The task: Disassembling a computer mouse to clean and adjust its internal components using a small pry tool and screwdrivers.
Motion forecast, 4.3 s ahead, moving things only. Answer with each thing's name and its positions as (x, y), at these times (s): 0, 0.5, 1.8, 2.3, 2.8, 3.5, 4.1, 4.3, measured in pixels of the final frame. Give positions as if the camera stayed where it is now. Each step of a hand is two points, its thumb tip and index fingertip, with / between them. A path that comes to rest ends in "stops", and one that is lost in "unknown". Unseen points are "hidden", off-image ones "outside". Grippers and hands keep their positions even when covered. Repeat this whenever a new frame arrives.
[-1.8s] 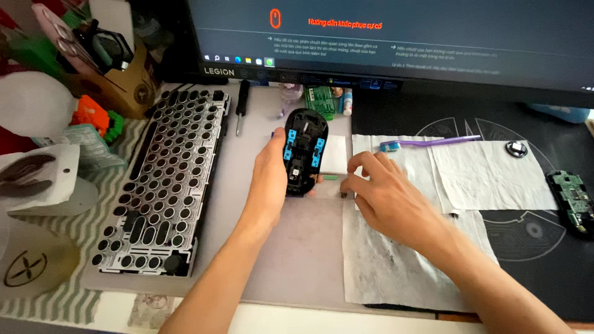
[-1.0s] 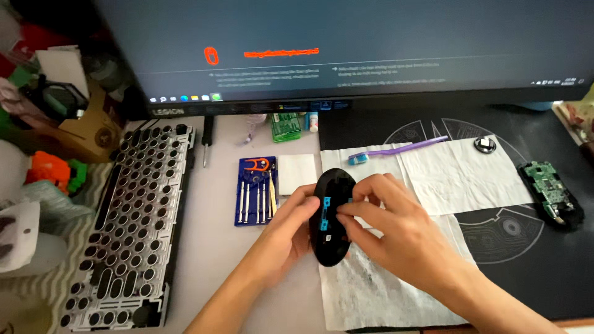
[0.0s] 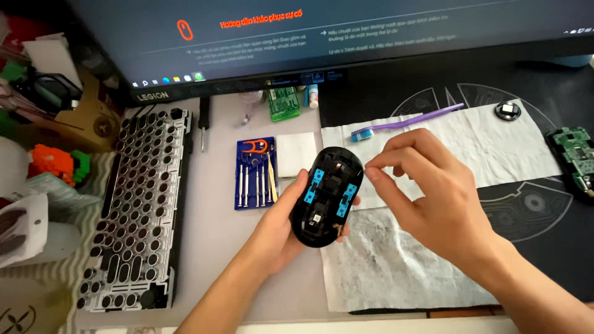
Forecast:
black mouse top shell: (327, 197) (325, 190) (321, 194) (306, 188) (302, 191) (311, 193) (284, 189) (300, 206)
small silver precision screwdriver: hidden (374, 176) (368, 173) (369, 190) (349, 203) (360, 190) (369, 179) (374, 193)
left hand: (305, 170)/(353, 178) (326, 202)/(318, 159) (340, 211)/(302, 153) (335, 202)/(290, 154) (337, 203)/(288, 156) (330, 194)/(295, 161) (283, 164)/(274, 142) (297, 167)/(305, 156)
right hand: (374, 171)/(371, 167) (388, 164)/(386, 156) (375, 175)/(375, 176) (357, 192)/(348, 177) (346, 207)/(339, 200) (355, 201)/(350, 189) (365, 184)/(359, 182) (354, 197)/(348, 196)

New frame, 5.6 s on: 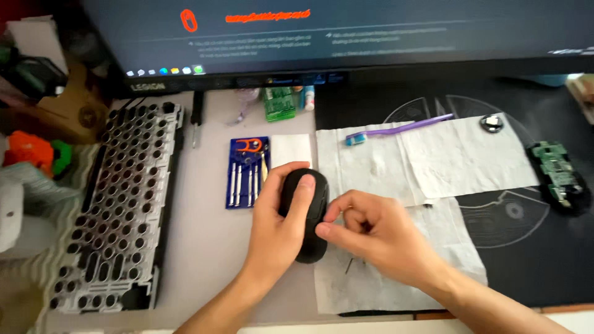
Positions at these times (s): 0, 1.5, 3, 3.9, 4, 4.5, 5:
black mouse top shell: (306, 214) (269, 188) (276, 194) (310, 217) (311, 219) (320, 223) (320, 223)
small silver precision screwdriver: (353, 257) (397, 167) (454, 153) (387, 214) (384, 225) (378, 229) (373, 216)
left hand: (305, 182)/(308, 169) (247, 149)/(258, 151) (273, 168)/(296, 171) (284, 175)/(319, 170) (290, 181)/(320, 177) (312, 195)/(332, 186) (310, 184)/(333, 194)
right hand: (322, 227)/(332, 227) (378, 150)/(374, 141) (433, 133)/(437, 146) (364, 211)/(361, 204) (361, 218)/(357, 212) (356, 221)/(352, 216) (357, 209)/(353, 202)

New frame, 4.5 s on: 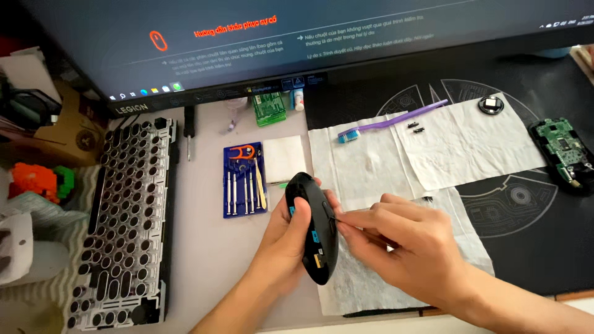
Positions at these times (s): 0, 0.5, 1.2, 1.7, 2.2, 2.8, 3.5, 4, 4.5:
small silver precision screwdriver: (368, 232) (362, 219) (349, 212) (347, 227) (347, 211) hidden hidden hidden hidden
left hand: (299, 202)/(324, 188) (300, 190)/(326, 196) (311, 192)/(330, 191) (316, 189)/(330, 209) (314, 187)/(335, 203) (314, 188)/(334, 199) (295, 183)/(319, 182) (293, 179)/(321, 173) (311, 189)/(332, 181)
right hand: (345, 225)/(341, 220) (345, 213)/(341, 206) (344, 217)/(336, 201) (346, 221)/(338, 200) (351, 202)/(337, 200) (379, 176)/(370, 171) (431, 125)/(423, 117) (334, 243)/(325, 213) (342, 241)/(349, 231)

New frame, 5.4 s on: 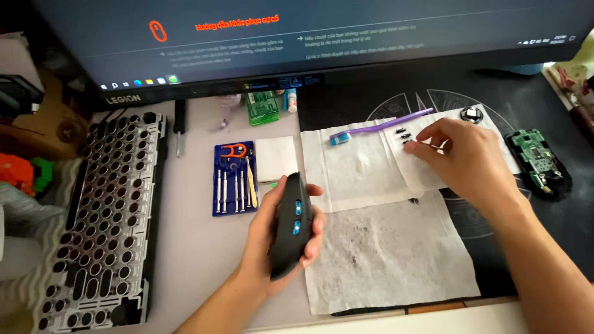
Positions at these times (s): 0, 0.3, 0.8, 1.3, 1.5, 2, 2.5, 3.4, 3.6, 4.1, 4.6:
black mouse top shell: (291, 225) (306, 213) (331, 203) (333, 205) (333, 205) (333, 206) (310, 210) (308, 204) (314, 209) (329, 226) (330, 234)
small silver precision screwdriver: hidden hidden (381, 160) (404, 149) (402, 152) (405, 143) (396, 150) (389, 160) (389, 161) (377, 191) (383, 200)
left hand: (283, 180)/(321, 195) (291, 195)/(318, 185) (312, 218)/(322, 175) (314, 221)/(324, 175) (312, 221)/(325, 176) (311, 221)/(324, 178) (283, 179)/(324, 166) (277, 176)/(328, 175) (283, 176)/(336, 183) (311, 188)/(346, 192) (322, 198)/(349, 201)
right hand: (409, 145)/(419, 146) (406, 150)/(390, 133) (381, 165)/(370, 158) (396, 151)/(385, 148) (389, 158)/(382, 134) (401, 142)/(385, 145) (394, 148)/(392, 146) (388, 158)/(386, 155) (387, 158)/(386, 161) (367, 183)/(358, 184) (369, 194)/(386, 212)

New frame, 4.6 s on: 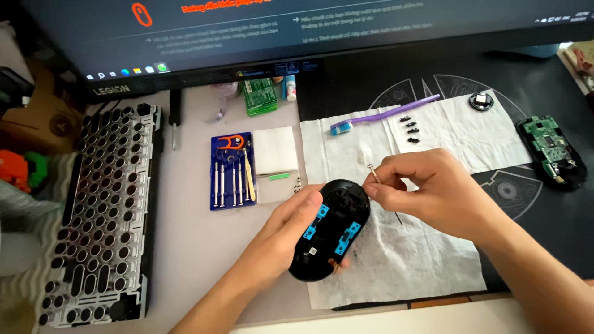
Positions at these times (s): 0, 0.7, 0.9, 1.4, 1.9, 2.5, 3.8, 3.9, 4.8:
black mouse top shell: (329, 230) (326, 230) (327, 233) (321, 229) (317, 212) (319, 212) (320, 211) stops
small silver precision screwdriver: (385, 194) (381, 193) (383, 197) (390, 167) (364, 202) (354, 207) (351, 209) (352, 208) (356, 205)
left hand: (320, 193)/(349, 195) (321, 202)/(347, 187) (326, 211)/(348, 190) (314, 190)/(347, 205) (291, 175)/(344, 190) (294, 178)/(341, 191) stops
right hand: (370, 188)/(388, 207) (368, 188)/(378, 199) (368, 194)/(381, 205) (376, 178)/(376, 174) (349, 206)/(350, 202) (340, 212)/(340, 212) (339, 211)/(341, 213) (339, 212)/(341, 212) (346, 209)/(347, 211)

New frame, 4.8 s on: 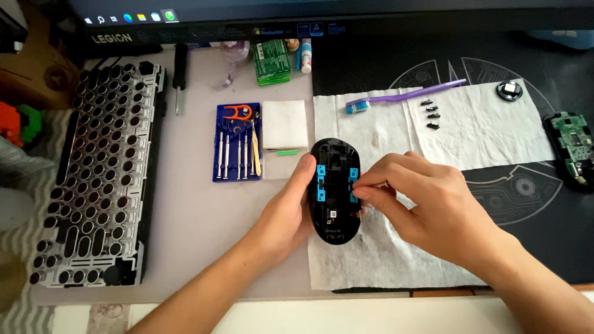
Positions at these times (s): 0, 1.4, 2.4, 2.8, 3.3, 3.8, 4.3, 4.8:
right hand: (362, 192)/(363, 195) (361, 190)/(362, 191) (363, 191)/(380, 201) (362, 192)/(379, 200) (362, 193)/(377, 200) stops

